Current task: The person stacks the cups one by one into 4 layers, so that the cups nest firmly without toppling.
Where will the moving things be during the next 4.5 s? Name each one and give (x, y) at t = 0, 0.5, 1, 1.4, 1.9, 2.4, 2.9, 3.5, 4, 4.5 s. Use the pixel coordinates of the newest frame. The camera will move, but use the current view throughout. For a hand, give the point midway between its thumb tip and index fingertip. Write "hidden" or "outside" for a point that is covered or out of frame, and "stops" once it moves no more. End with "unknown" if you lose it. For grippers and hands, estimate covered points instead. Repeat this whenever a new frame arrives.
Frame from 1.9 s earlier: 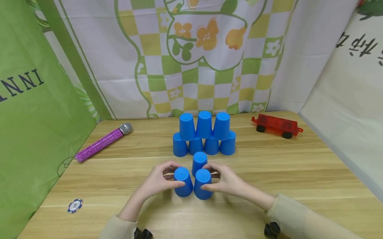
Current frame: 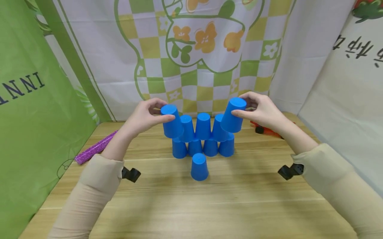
blue plastic cup: (172, 121) (184, 104) (192, 105) stops
blue plastic cup: (233, 115) (222, 105) (214, 105) stops
left hand: (174, 111) (186, 94) (196, 95) (197, 97) (197, 97) (196, 96) (187, 93) (171, 108) (173, 126) (180, 136)
right hand: (236, 107) (224, 97) (216, 97) (215, 98) (215, 98) (215, 98) (226, 94) (238, 112) (228, 137) (208, 154)

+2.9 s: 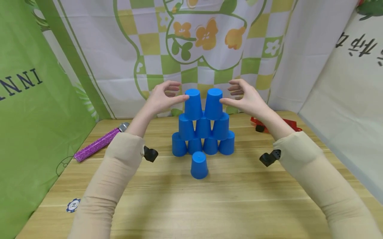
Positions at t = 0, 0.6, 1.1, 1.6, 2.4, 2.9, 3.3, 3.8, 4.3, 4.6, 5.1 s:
blue plastic cup: (199, 165) (199, 165) (199, 165) (199, 165) (199, 165) (207, 163) (222, 155) (249, 119) (236, 85) (220, 72) (206, 76)
left hand: (187, 91) (171, 106) (173, 124) (180, 134) stops
right hand: (227, 92) (239, 111) (229, 136) (208, 153) (200, 159) (209, 155) (225, 145) (254, 109) (242, 73) (224, 60) (208, 64)

